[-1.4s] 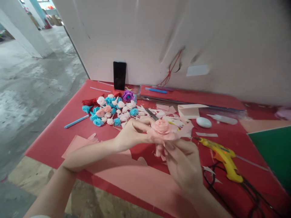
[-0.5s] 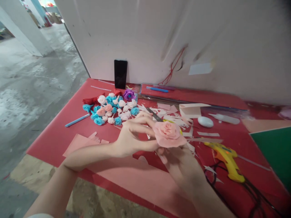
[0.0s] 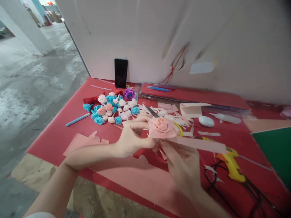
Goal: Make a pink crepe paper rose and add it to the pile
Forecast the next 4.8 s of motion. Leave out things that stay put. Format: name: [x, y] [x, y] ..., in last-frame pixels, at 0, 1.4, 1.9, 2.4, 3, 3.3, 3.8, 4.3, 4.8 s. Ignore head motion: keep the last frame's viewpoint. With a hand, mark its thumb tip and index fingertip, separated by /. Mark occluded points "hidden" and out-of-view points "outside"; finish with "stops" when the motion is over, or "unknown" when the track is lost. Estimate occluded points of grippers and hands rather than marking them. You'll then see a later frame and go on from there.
pink crepe paper rose: [162, 128] [162, 129] [161, 130] [170, 130] [174, 128] [172, 125] stops
left hand: [166, 136]/[157, 142] [170, 147]/[168, 145] [168, 144]/[157, 145] [171, 145]/[166, 146] [169, 141]/[169, 143] [170, 140]/[170, 140] [169, 136]/[169, 143] [172, 137]/[167, 137] [169, 136]/[172, 135]
right hand: [157, 136]/[156, 153] [161, 136]/[159, 156] [156, 139]/[154, 156] [163, 139]/[155, 148] [162, 140]/[160, 155] [162, 138]/[163, 157] [162, 135]/[167, 159] [163, 138]/[158, 148] [164, 138]/[159, 148]

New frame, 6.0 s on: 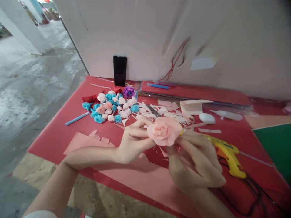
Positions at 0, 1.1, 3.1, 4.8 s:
pink crepe paper rose: [164, 131] [173, 135] [168, 121] [178, 130]
left hand: [163, 138]/[164, 142] [164, 139]/[169, 145] [166, 135]/[164, 138] [169, 145]/[171, 147]
right hand: [164, 139]/[172, 132] [167, 137]/[163, 134] [165, 140]/[167, 140] [162, 139]/[156, 152]

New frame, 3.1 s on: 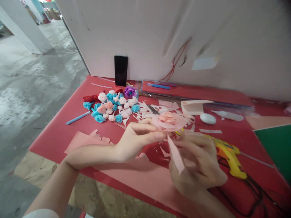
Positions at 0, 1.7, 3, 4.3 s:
pink crepe paper rose: [169, 121] [179, 130] [165, 127] [174, 121]
left hand: [167, 134]/[165, 137] [171, 145]/[172, 147] [171, 144]/[167, 138] [171, 135]/[171, 136]
right hand: [167, 139]/[169, 140] [164, 139]/[157, 152] [160, 141]/[156, 151] [166, 138]/[159, 146]

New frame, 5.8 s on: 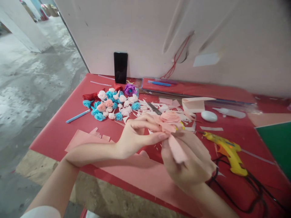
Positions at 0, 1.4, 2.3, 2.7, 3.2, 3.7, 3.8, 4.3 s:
pink crepe paper rose: [170, 120] [164, 117] [175, 123] [175, 124] [172, 120] [173, 118] [175, 118] [176, 122]
left hand: [172, 135]/[169, 136] [170, 131]/[165, 144] [176, 138]/[171, 143] [176, 138]/[168, 142] [171, 138]/[171, 134] [172, 134]/[172, 144] [172, 134]/[171, 143] [170, 136]/[169, 137]
right hand: [165, 136]/[158, 142] [161, 130]/[159, 148] [165, 136]/[168, 160] [162, 135]/[166, 158] [167, 136]/[161, 141] [162, 134]/[162, 155] [162, 134]/[161, 155] [168, 133]/[171, 131]

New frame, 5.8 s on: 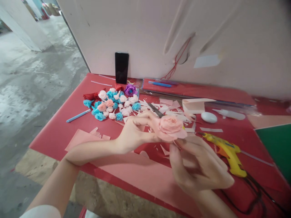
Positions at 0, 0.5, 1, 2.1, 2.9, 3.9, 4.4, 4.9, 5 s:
pink crepe paper rose: [170, 128] [163, 137] [165, 134] [171, 119] [173, 122] [174, 120] [170, 118] [173, 115] [175, 114]
left hand: [174, 143]/[161, 139] [178, 152]/[154, 137] [179, 149]/[150, 132] [171, 128]/[165, 129] [171, 131]/[168, 126] [171, 132]/[170, 131] [170, 129]/[166, 127] [169, 128]/[169, 128] [169, 128]/[169, 129]
right hand: [172, 141]/[170, 133] [169, 143]/[165, 144] [161, 138]/[160, 142] [162, 130]/[164, 130] [164, 132]/[161, 130] [165, 132]/[166, 135] [163, 130]/[157, 129] [164, 130]/[162, 134] [163, 130]/[163, 134]

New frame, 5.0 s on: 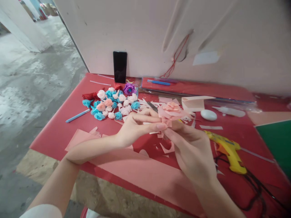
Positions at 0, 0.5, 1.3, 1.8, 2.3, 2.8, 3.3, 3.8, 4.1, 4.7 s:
pink crepe paper rose: [172, 112] [176, 113] [172, 110] [168, 105] [168, 105] [168, 105] [167, 106] [171, 114] [177, 123] [177, 126]
yellow hot glue gun: [229, 148] [229, 148] [229, 148] [229, 148] [228, 148] [230, 146] [251, 149] [233, 144] [202, 146] [197, 149]
left hand: [167, 126]/[167, 127] [168, 124]/[170, 126] [163, 121]/[169, 125] [162, 116]/[163, 126] [164, 114]/[157, 126] [165, 117]/[157, 127] [162, 117]/[157, 125] [169, 121]/[163, 130] [176, 131]/[171, 135] [175, 132]/[171, 134]
right hand: [161, 128]/[161, 132] [162, 126]/[164, 131] [164, 122]/[166, 122] [223, 115]/[223, 112] [222, 137]/[224, 137] [230, 148]/[231, 145] [251, 148]/[247, 141] [217, 145]/[216, 146] [194, 150]/[191, 146] [192, 154]/[186, 148]

